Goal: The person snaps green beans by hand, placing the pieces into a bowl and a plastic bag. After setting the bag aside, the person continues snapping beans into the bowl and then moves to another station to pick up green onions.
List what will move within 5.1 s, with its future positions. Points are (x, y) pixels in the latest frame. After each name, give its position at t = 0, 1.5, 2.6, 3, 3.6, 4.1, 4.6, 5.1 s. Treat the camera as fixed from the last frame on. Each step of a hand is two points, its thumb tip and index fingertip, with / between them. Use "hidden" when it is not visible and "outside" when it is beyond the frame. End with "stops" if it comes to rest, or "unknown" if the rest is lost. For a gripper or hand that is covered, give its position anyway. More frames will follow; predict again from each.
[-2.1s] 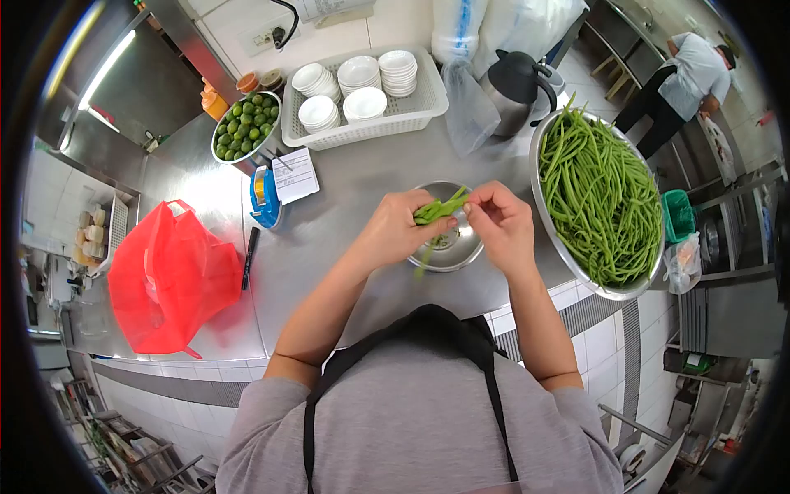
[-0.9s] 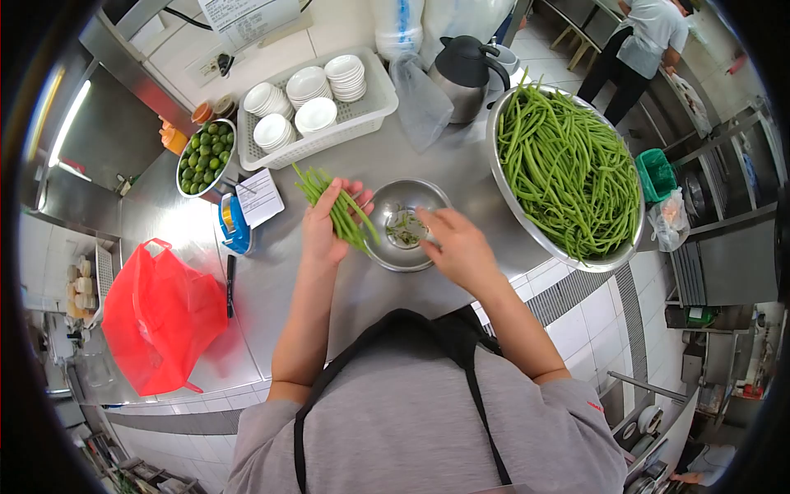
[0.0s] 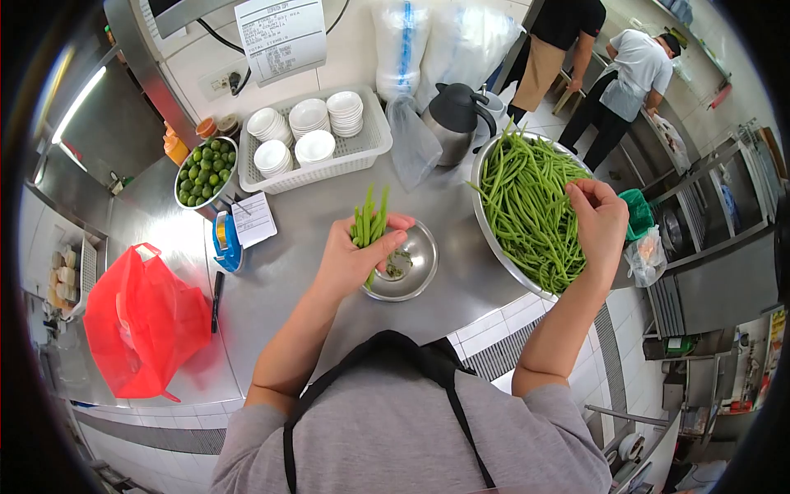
bunch of green beans: (368, 231) (366, 256) (364, 263) (333, 255) (335, 251) (331, 249) (338, 245) (354, 249)
left hand: (402, 232)/(403, 227) (384, 265)/(378, 272) (383, 275)/(373, 283) (334, 235)/(348, 244) (317, 215)/(330, 234) (315, 213)/(330, 229) (334, 213)/(345, 213) (339, 216)/(353, 208)
right hand: (572, 184)/(577, 184) (402, 258)/(404, 253) (408, 240)/(402, 235) (406, 244)/(404, 233) (412, 240)/(408, 242) (388, 251)/(386, 242) (410, 249)/(413, 240) (437, 233)/(435, 206)

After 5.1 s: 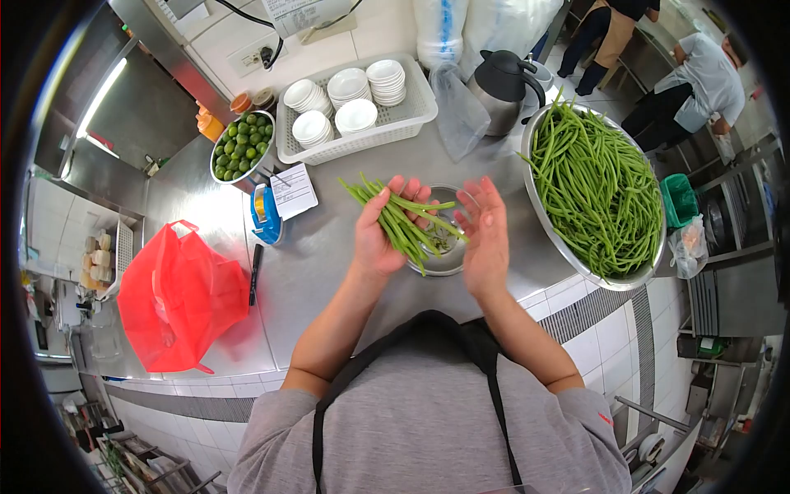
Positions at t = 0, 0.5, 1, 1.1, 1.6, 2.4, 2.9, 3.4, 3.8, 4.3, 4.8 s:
bunch of green beans: (397, 221) (403, 215) (404, 221) (404, 219) (423, 190) (435, 206) (489, 206) (510, 260) (467, 136) (464, 213) (500, 363)
clear plastic bag: (460, 115) (460, 115) (460, 115) (460, 115) (460, 115) (460, 115) (460, 115) (460, 115) (449, 135) (363, 190) (424, 366)
left hand: (382, 186)/(397, 177) (395, 195)/(416, 157) (390, 201)/(422, 165) (392, 197)/(419, 165) (438, 204)/(438, 182) (376, 195)/(401, 175) (466, 145)/(466, 131) (370, 157)/(371, 146) (357, 227)/(360, 217) (306, 274)/(326, 262) (387, 380)/(364, 344)
right hand: (487, 206)/(484, 177) (452, 196)/(449, 171) (438, 204)/(439, 198) (445, 202)/(447, 186) (440, 197)/(441, 173) (477, 173)/(443, 160) (481, 178)/(483, 188) (493, 240)/(497, 243) (446, 139)/(453, 136) (420, 233)/(426, 225) (473, 378)/(479, 363)

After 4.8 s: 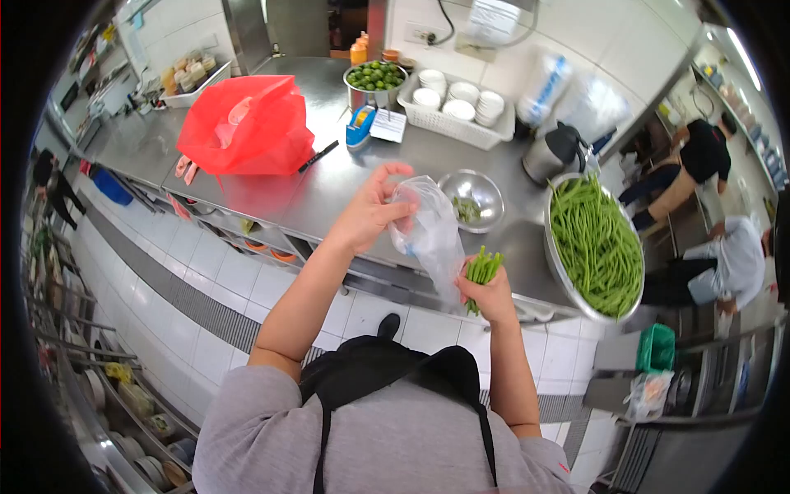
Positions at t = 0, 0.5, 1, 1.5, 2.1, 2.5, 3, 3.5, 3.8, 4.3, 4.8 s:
bunch of green beans: (480, 274) (462, 355) (436, 351) (382, 376) (426, 387) (455, 392) (403, 386) (413, 383) (414, 381) (424, 355) (403, 176)
clear plastic bag: (431, 232) (450, 315) (441, 361) (391, 364) (395, 388) (434, 396) (415, 389) (414, 386) (415, 384) (425, 356) (403, 176)
left hand: (413, 202)/(414, 175) (453, 365)/(480, 346) (426, 409)/(448, 400) (374, 358)/(382, 328) (371, 362)/(373, 364) (424, 381)/(428, 370) (402, 375)/(406, 373) (400, 367)/(402, 355) (391, 358)/(397, 349) (399, 337)/(409, 339) (375, 179)/(388, 161)
right hand: (454, 275)/(464, 268) (456, 356)/(461, 338) (445, 321)/(443, 324) (388, 369)/(384, 359) (409, 387)/(411, 378) (422, 388)/(423, 384) (439, 387)/(438, 386) (435, 383)/(434, 373) (433, 389)/(438, 374) (448, 361)/(440, 357) (430, 172)/(428, 175)

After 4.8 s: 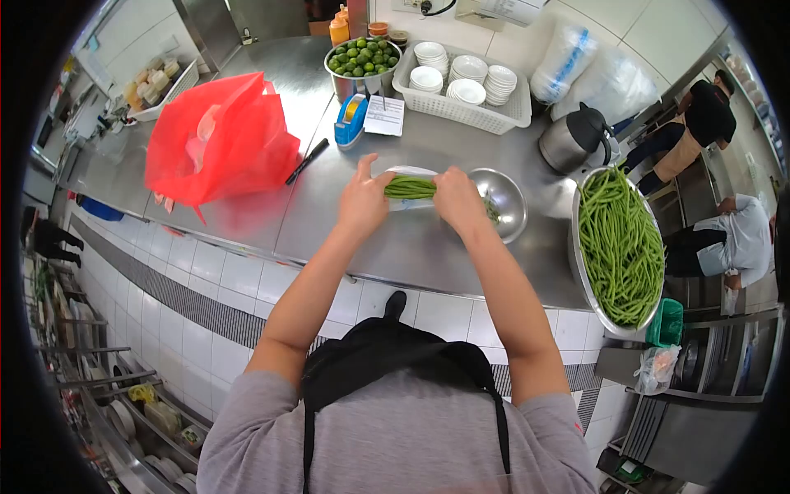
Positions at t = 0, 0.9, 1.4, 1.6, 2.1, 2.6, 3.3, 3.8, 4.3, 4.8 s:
bunch of green beans: (410, 188) (420, 164) stops
clear plastic bag: (410, 189) (420, 164) stops
small bunch of green beans: hidden hidden hidden (628, 262) (581, 201) (473, 201) (499, 200) (493, 163) (492, 161) (490, 156)
left hand: (377, 196)/(391, 172) (478, 178)/(481, 177) (555, 254)/(563, 253) (584, 249)/(596, 244) (582, 203)/(578, 214) (483, 196)/(486, 209) (493, 199)/(488, 209) (497, 147)/(505, 147) (485, 145)/(493, 144) (497, 144)/(504, 139)
right hand: (442, 181)/(440, 183) (620, 285)/(625, 283) (608, 274)/(611, 269) (638, 272)/(642, 270) (594, 214)/(595, 210) (518, 196)/(519, 190) (519, 203)/(519, 206) (502, 197)/(498, 195) (514, 190)/(513, 190) (499, 194)/(498, 192)

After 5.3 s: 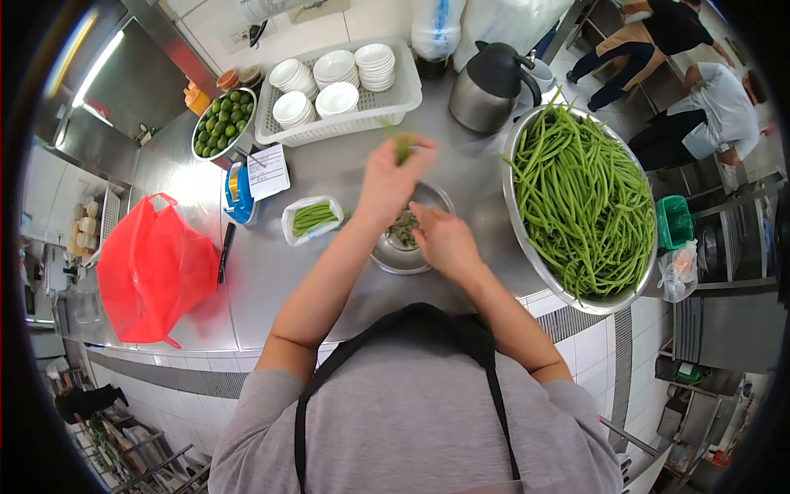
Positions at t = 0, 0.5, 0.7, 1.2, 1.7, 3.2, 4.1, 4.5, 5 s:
small bunch of green beans: (401, 148) (507, 176) (452, 188) (413, 202) (385, 190) (395, 204) (382, 193) (376, 200) (409, 213)
left hand: (422, 154)/(436, 152) (494, 176)/(489, 168) (441, 189)/(440, 178) (410, 206)/(410, 197) (400, 190)/(394, 192) (413, 211)/(414, 211) (393, 182)/(396, 173) (375, 183)/(384, 173) (408, 206)/(412, 208)
right hand: (416, 227)/(416, 215) (460, 234)/(465, 224) (504, 208)/(512, 189) (462, 194)/(466, 191) (407, 219)/(413, 211) (435, 208)/(438, 195) (411, 229)/(410, 226) (433, 235)/(432, 227) (554, 209)/(560, 200)

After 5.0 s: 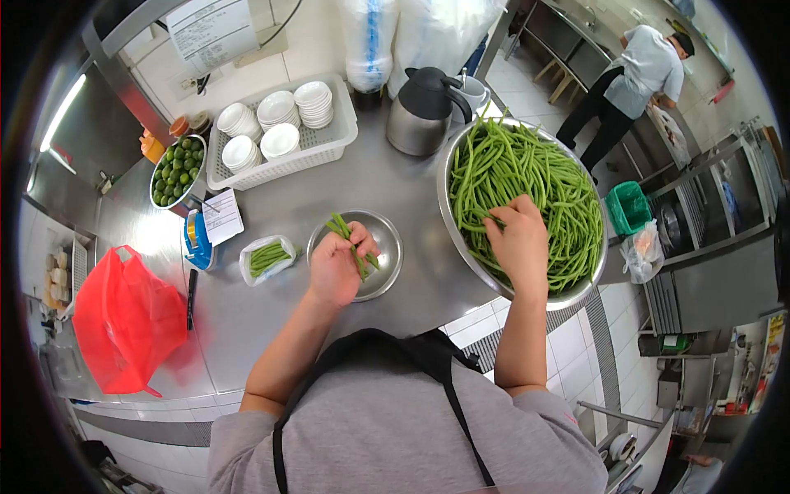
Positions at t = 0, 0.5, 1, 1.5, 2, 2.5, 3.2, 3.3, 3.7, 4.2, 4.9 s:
small bunch of green beans: (351, 243) (387, 232) (339, 242) (342, 248) (337, 241) (318, 248) (321, 261) (317, 255) (323, 245) (315, 249) (318, 242)
left hand: (349, 236)/(353, 238) (416, 228)/(420, 213) (354, 232)/(362, 229) (359, 236)/(364, 236) (345, 230)/(342, 216) (341, 240)/(348, 239) (345, 256)/(353, 256) (333, 241)/(343, 234) (328, 226)/(332, 218) (330, 235)/(325, 237) (328, 227)/(326, 229)
right hand: (490, 219)/(495, 209) (441, 216)/(446, 208) (387, 234)/(382, 226) (368, 241)/(371, 236) (381, 241)/(382, 229) (401, 223)/(396, 221) (366, 233)/(365, 225) (373, 233)/(372, 224) (367, 253)/(363, 245) (364, 243)/(361, 236) (337, 254)/(339, 249)

